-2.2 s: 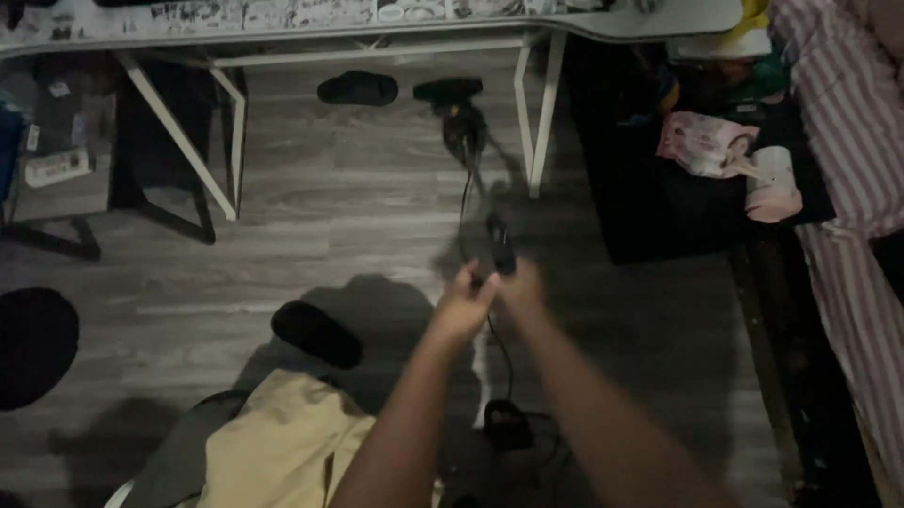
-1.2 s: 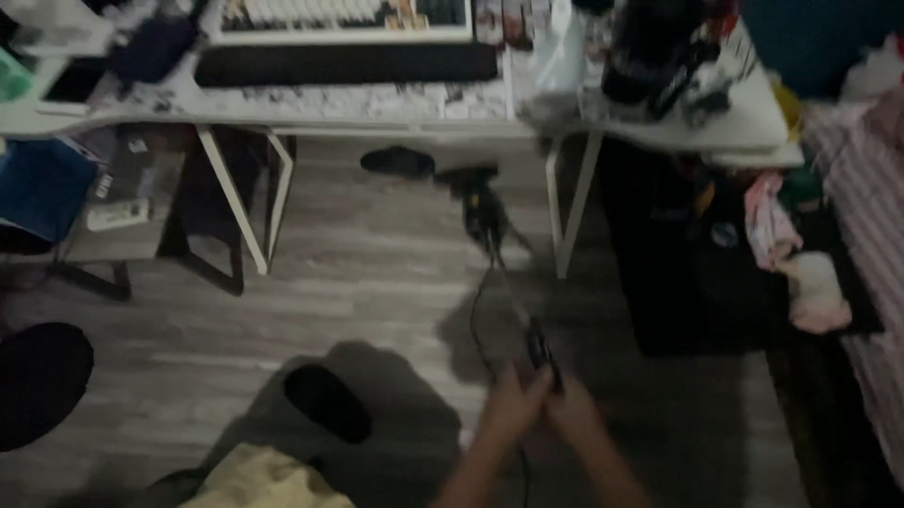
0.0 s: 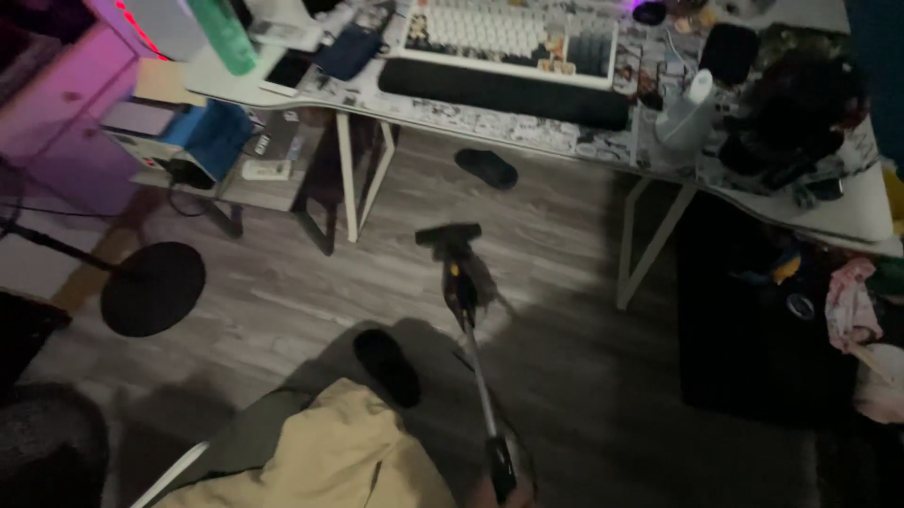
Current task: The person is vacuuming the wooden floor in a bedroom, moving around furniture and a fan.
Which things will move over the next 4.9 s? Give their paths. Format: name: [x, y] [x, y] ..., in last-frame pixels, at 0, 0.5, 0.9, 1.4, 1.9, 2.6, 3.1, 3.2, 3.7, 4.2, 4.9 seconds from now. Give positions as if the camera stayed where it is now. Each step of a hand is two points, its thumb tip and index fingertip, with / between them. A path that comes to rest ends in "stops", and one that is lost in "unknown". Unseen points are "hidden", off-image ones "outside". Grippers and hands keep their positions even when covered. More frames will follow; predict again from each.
black corded stick vacuum: [466, 325] [463, 290] [428, 215] [472, 236] [499, 274] [496, 303] [479, 275] [472, 261] [514, 320] [561, 332] [566, 362]
left hand: [520, 503]/[520, 480] [523, 392]/[504, 400] [449, 288]/[436, 289] [457, 337]/[445, 336] [529, 369]/[524, 373] [502, 377]/[491, 377] [490, 370]/[502, 389] [473, 344]/[482, 356] [576, 451]/[545, 450] [599, 440]/[575, 455] [612, 504]/[599, 496]
right hand: [515, 421]/[495, 439] [509, 396]/[508, 407] [452, 279]/[460, 272] [522, 321]/[536, 319] [543, 388]/[558, 381] [527, 413]/[534, 410] [496, 375]/[497, 375] [477, 339]/[482, 337] [548, 480]/[575, 459] [563, 451]/[577, 443] outside

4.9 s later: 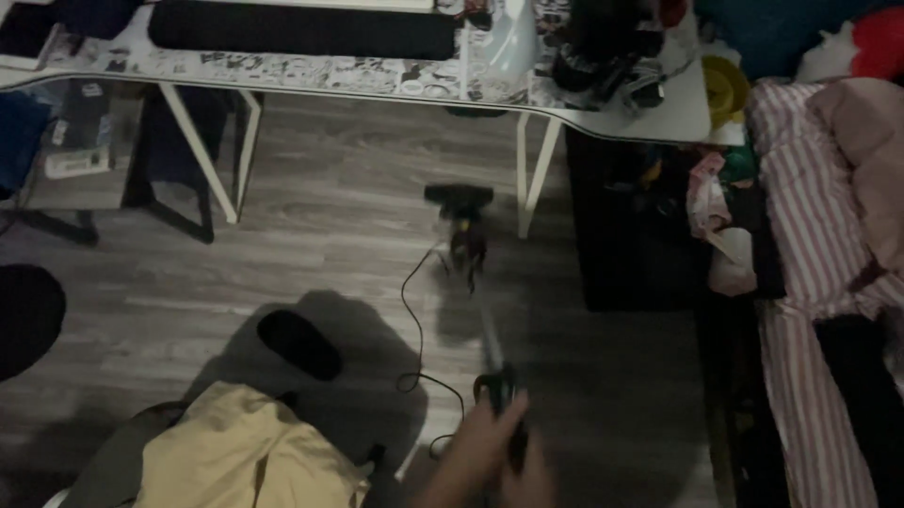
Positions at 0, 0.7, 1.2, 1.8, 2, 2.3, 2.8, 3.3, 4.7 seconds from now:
black corded stick vacuum: [475, 282] [509, 173] [522, 298] [418, 196] [372, 143] [328, 145] [335, 201] [325, 200] [312, 210]
left hand: [520, 406]/[513, 401] [498, 282]/[478, 280] [524, 386]/[509, 379] [491, 312]/[467, 290] [466, 274]/[434, 260] [431, 250]/[396, 241] [446, 245]/[411, 234] [429, 255]/[396, 244] [405, 226]/[357, 205]
right hand: [501, 437]/[521, 426] [516, 256]/[532, 261] [600, 457]/[608, 440] [515, 277]/[521, 271] [459, 205]/[463, 199] [428, 194]/[430, 188] [469, 230]/[463, 220] [452, 224]/[451, 217] [430, 223]/[431, 217]

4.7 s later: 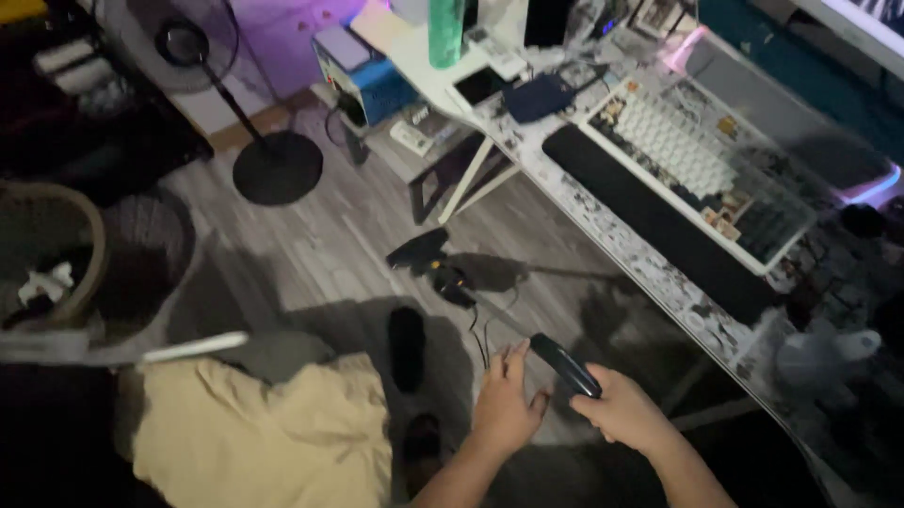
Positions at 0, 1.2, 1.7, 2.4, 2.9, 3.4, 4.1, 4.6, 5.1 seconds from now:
black corded stick vacuum: [480, 303] [446, 317] [470, 315] [590, 226] [567, 254] [552, 219] [499, 415] [466, 411] [503, 415]
left hand: [550, 392]/[524, 339] [508, 387]/[484, 332] [528, 385]/[520, 339] [586, 326]/[570, 284] [545, 351]/[515, 318] [509, 406]/[483, 363] outside/[273, 466] outside unknown
right hand: [572, 402]/[573, 392] [497, 396]/[510, 394] [533, 404]/[547, 395] [598, 295]/[611, 302] [607, 324]/[617, 330] [564, 277]/[572, 278] outside/[602, 497] [543, 480]/[552, 473] [587, 486]/[599, 483]

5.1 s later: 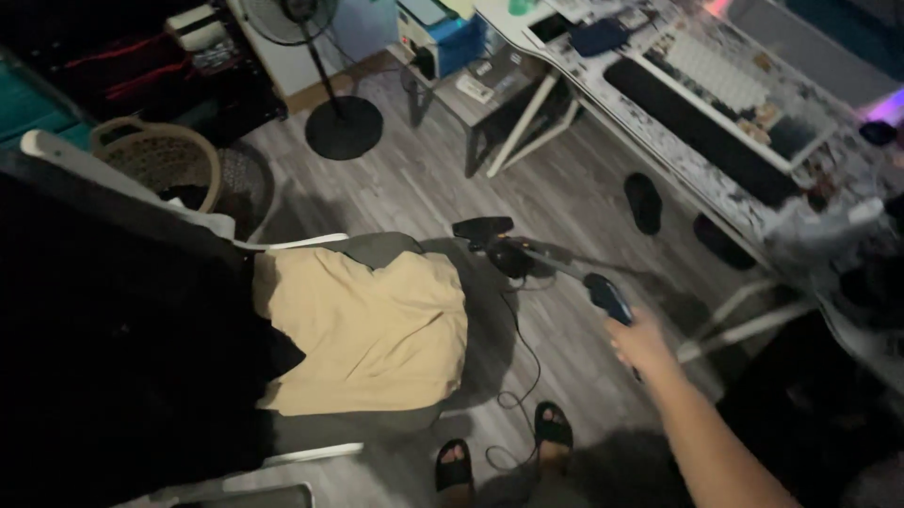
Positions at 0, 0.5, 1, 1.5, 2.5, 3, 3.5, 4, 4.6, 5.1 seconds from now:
black corded stick vacuum: [540, 261] [589, 367] [629, 440] outside outside outside outside outside stops
office chair draped with clothes: [247, 339] [247, 339] [277, 406] [376, 382] [583, 355] [601, 366] [564, 382] [519, 410] [544, 447] outside
right hand: [606, 321]/[615, 323] [681, 427]/[691, 434] [717, 439]/[733, 454] outside outside outside outside outside/[876, 473] outside outside

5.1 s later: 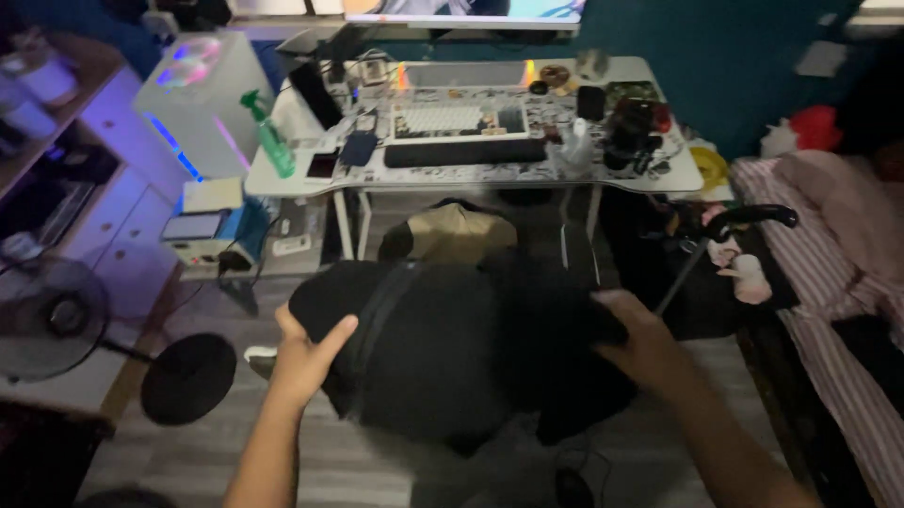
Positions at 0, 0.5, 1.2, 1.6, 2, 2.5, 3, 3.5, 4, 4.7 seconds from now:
black corded stick vacuum: [678, 285] [678, 285] [678, 285] [673, 233] [683, 268] [641, 339] [510, 385] [359, 341] [359, 302] [289, 325]
office chair draped with clothes: [459, 332] [489, 259] [475, 226] [485, 217] stops
left hand: [351, 325]/[303, 302] [403, 238]/[359, 225] [410, 194]/[370, 187] [473, 316]/[449, 323] [611, 361]/[588, 355] [600, 387]/[586, 386] [518, 448]/[504, 439] [385, 460]/[376, 453] [368, 401]/[358, 396] [324, 398]/[341, 364]
right hand: [592, 341]/[592, 302] [594, 257]/[601, 219] [582, 226]/[590, 192] [700, 224]/[729, 207] [718, 256]/[741, 251] [749, 352]/[737, 333] [653, 401]/[632, 367] [462, 386]/[472, 356] [429, 367]/[437, 353] [320, 405]/[339, 395]

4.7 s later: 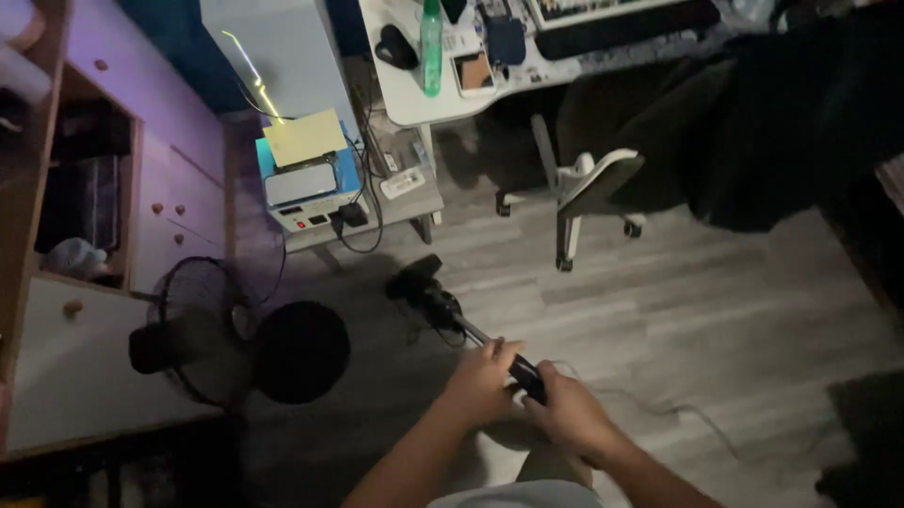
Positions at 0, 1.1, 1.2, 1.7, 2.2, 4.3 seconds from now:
black corded stick vacuum: [459, 322] [416, 367] [412, 381] [357, 328] [382, 311] hidden
left hand: [517, 386]/[521, 343] [431, 473]/[442, 453] [441, 498]/[433, 479] [358, 432]/[377, 407] [378, 401]/[387, 368] [419, 369]/[403, 352]
right hand: [527, 401]/[538, 382] outside/[442, 503] outside/[427, 505] [357, 457]/[373, 446] [377, 432]/[395, 416] unknown

